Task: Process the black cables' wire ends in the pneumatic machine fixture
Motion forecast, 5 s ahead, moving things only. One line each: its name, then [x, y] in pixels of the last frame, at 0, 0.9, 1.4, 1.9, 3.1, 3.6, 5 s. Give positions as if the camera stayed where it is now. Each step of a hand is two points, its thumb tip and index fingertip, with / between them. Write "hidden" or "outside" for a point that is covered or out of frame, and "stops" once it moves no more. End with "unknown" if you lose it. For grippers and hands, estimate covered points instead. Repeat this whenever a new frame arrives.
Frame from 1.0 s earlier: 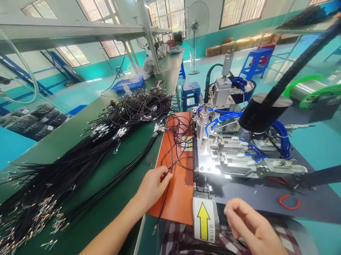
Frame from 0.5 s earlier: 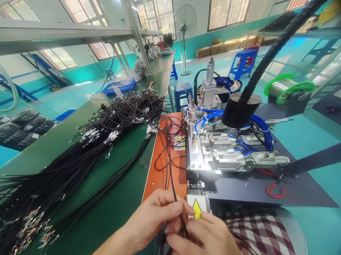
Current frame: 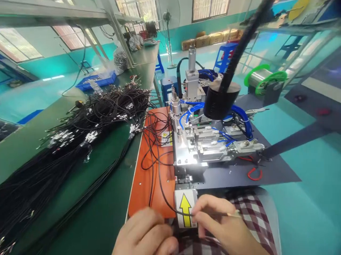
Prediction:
black cable with stripped wire ends: [161, 190] [159, 179] [160, 177] [158, 177] [159, 177] stops
right hand: [187, 215]/[191, 221] [199, 186]/[200, 195] [194, 192]/[196, 203] [190, 197]/[196, 207] [193, 201]/[195, 203] [193, 201]/[196, 201] [194, 200]/[195, 204]

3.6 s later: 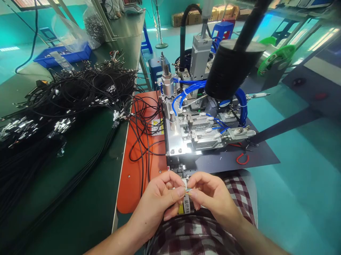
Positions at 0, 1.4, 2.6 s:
left hand: [187, 186]/[182, 189] [189, 190]/[183, 198] [186, 182]/[183, 190]
right hand: [187, 191]/[189, 191] [187, 191]/[189, 194] [187, 182]/[191, 192]

